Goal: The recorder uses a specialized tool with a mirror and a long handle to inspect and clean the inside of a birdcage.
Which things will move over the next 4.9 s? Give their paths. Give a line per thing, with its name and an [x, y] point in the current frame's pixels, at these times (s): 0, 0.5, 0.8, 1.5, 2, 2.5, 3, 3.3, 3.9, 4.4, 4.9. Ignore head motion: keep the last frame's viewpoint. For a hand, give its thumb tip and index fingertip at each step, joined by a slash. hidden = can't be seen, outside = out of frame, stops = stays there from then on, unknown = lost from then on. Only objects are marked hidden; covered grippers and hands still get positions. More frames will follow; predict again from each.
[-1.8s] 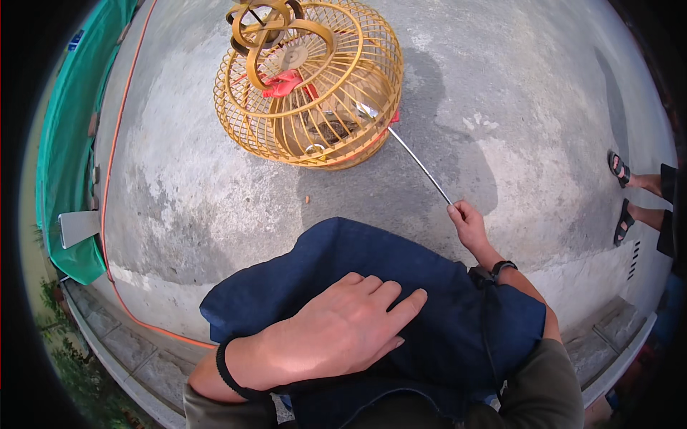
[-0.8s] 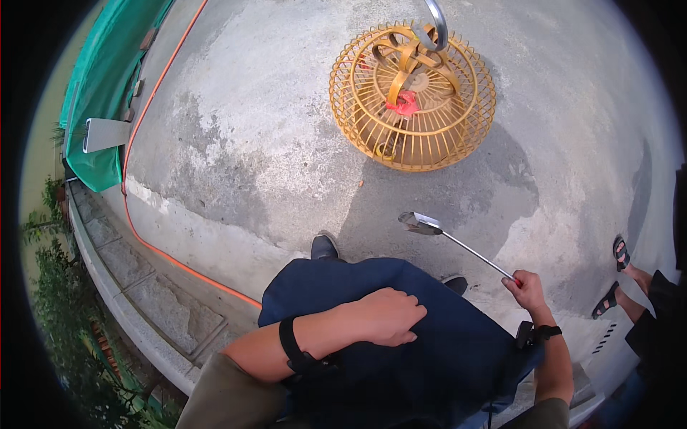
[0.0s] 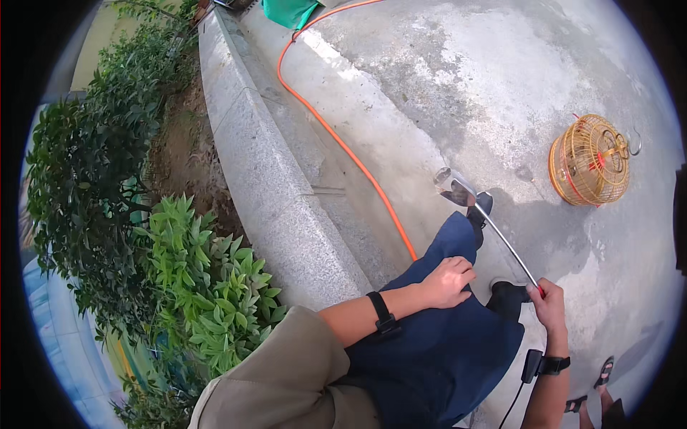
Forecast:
long-handled metal scoop with red grip: [492, 224] [199, 221] [181, 184] [261, 220] [448, 294] [433, 328] [426, 335] [435, 346] [450, 342] [479, 354] [474, 386]
left hand: [468, 296]/[475, 278] [427, 298]/[436, 280] [439, 303]/[445, 291] [437, 311]/[448, 297] [423, 297]/[444, 292] [433, 309]/[453, 312] [427, 315]/[442, 324] [441, 336]/[453, 340] [459, 327]/[468, 332] [488, 363]/[498, 361] [471, 419]/[488, 409]
right hand: [527, 288]/[538, 297] [235, 231]/[230, 222] [229, 232]/[226, 218] [341, 302]/[341, 282] [443, 374]/[440, 361] [436, 385]/[441, 376] [433, 389]/[437, 381] [435, 393]/[438, 385] [443, 394]/[446, 385] [462, 404]/[467, 400] [452, 419]/[459, 417]

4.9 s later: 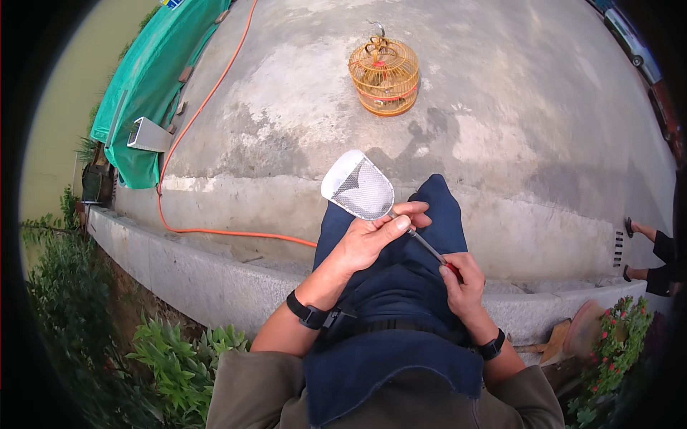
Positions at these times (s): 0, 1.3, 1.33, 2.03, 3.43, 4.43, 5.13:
long-handled metal scoop with red grip: [391, 214] [384, 199] [383, 199] [371, 207] [365, 213] [379, 202] [387, 209]
left hand: [406, 220]/[421, 210] [369, 207]/[387, 207] [369, 207]/[387, 207] [345, 201]/[363, 193] [356, 197]/[367, 197] [371, 193]/[386, 194] [373, 197]/[380, 195]
right hand: [445, 268]/[445, 259] [439, 262]/[441, 253] [439, 261]/[441, 253] [429, 262]/[430, 254] [424, 269]/[422, 259] [425, 259]/[420, 250] [425, 267]/[412, 264]

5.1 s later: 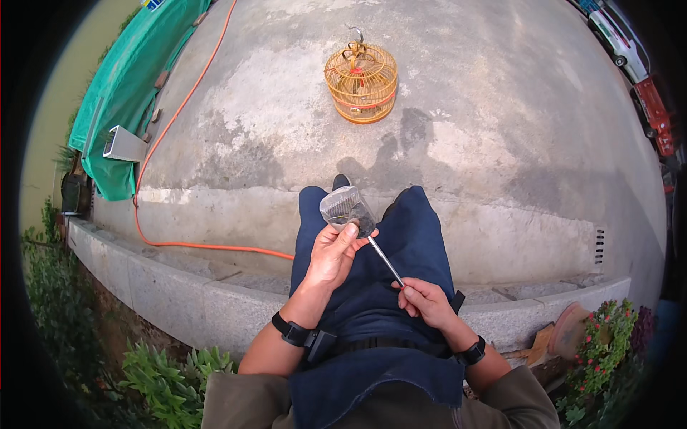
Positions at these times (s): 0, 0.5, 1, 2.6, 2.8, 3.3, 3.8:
long-handled metal scoop with red grip: [366, 235] [413, 187] [423, 48] [387, 53] stops
left hand: [351, 225]/[358, 222] [384, 199]/[383, 173] [339, 205]/[337, 196] [340, 194]/[337, 190] [346, 202]/[341, 192] [374, 282]/[380, 271] [371, 273]/[375, 263]
right hand: [406, 289]/[393, 285] [411, 204]/[407, 200] [429, 52]/[428, 55] [428, 194]/[429, 184] [431, 252]/[436, 232] [439, 254]/[447, 236] [440, 252]/[448, 236]

